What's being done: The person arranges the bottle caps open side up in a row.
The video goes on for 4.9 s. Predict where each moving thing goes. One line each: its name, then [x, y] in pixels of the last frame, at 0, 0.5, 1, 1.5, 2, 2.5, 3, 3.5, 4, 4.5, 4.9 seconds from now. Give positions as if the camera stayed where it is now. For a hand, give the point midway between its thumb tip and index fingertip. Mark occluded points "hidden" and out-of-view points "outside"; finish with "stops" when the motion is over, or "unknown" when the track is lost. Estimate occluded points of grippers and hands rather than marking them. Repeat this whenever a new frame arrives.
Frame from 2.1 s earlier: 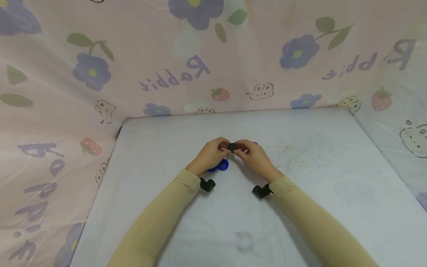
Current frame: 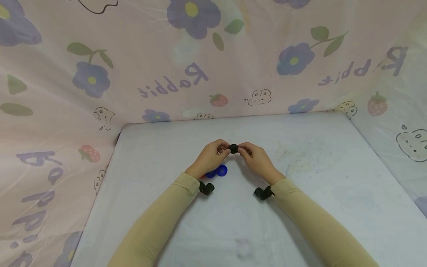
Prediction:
black bottle cap: [234, 148] [234, 149] [235, 154] [234, 163] [233, 168] stops
left hand: [232, 150] [234, 148] [236, 154] [235, 165] [234, 170] [233, 169] [245, 156] stops
right hand: [240, 149] [238, 150] [239, 156] [238, 165] [237, 169] [240, 167] [258, 155] [257, 152] [255, 154] [253, 156] [252, 156]

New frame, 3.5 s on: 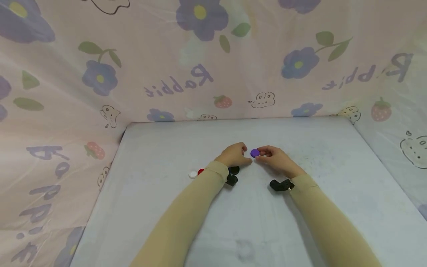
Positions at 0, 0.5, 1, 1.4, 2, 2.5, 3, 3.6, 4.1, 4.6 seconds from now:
purple bottle cap: [254, 153] [253, 155] [250, 157] [249, 157] [251, 155] [249, 153] [246, 154] [246, 153] [247, 155] [246, 161]
right hand: [260, 154] [258, 156] [256, 157] [255, 158] [256, 156] [254, 155] [252, 155] [251, 154] [253, 155] [250, 162]

